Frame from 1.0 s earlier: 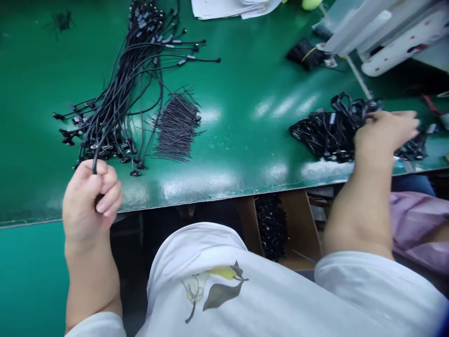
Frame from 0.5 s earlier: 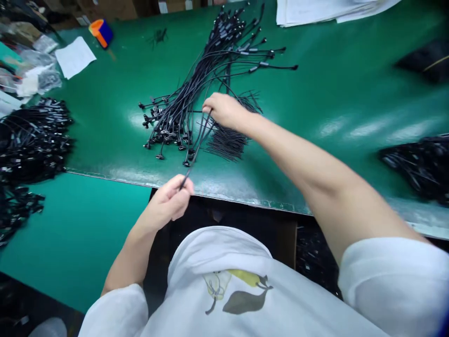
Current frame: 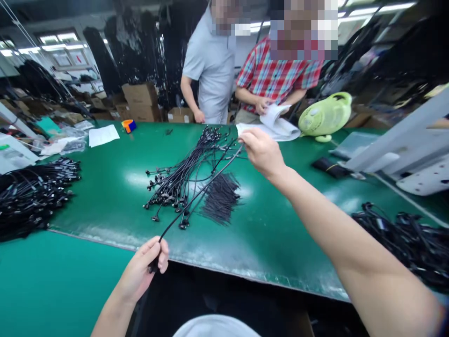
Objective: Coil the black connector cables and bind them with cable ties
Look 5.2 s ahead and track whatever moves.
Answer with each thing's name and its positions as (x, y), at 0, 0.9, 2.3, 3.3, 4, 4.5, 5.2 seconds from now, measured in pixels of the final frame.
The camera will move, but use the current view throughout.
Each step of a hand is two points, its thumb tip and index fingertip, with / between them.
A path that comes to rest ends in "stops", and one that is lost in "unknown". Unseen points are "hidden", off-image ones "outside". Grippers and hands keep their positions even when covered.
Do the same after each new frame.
black connector cable: (205, 187) (199, 230) (200, 244) (200, 233) (216, 240) (217, 238) (221, 255)
left hand: (163, 240)/(166, 254) (212, 237)/(212, 242) (192, 237)/(184, 241) (172, 221)/(188, 226) (210, 238)/(209, 254) (211, 238)/(213, 246) (221, 240)/(228, 264)
right hand: (242, 140)/(235, 144) (244, 256)/(237, 258) (235, 268)/(235, 278) (251, 228)/(245, 218) (225, 242)/(221, 242) (228, 229)/(220, 233) (227, 216)/(222, 225)

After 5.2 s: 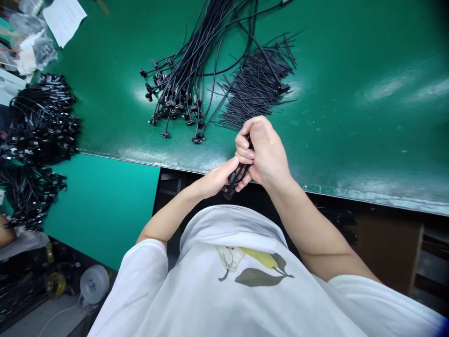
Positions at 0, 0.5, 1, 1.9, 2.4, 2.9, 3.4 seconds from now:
black connector cable: (239, 171) (244, 170) (244, 179) (235, 146) (250, 152) (250, 151) (247, 155)
thin black cable tie: hidden hidden hidden (288, 101) (257, 156) hidden hidden
left hand: (242, 154)/(247, 178) (244, 156)/(251, 173) (250, 175)/(250, 183) (234, 152)/(234, 160) (246, 155)/(250, 150) (240, 161)/(244, 149) (241, 164)/(243, 153)
right hand: (256, 117)/(246, 134) (265, 115)/(247, 134) (260, 140)/(249, 155) (287, 105)/(294, 104) (267, 154)/(263, 152) (244, 169)/(240, 169) (247, 167)/(238, 164)

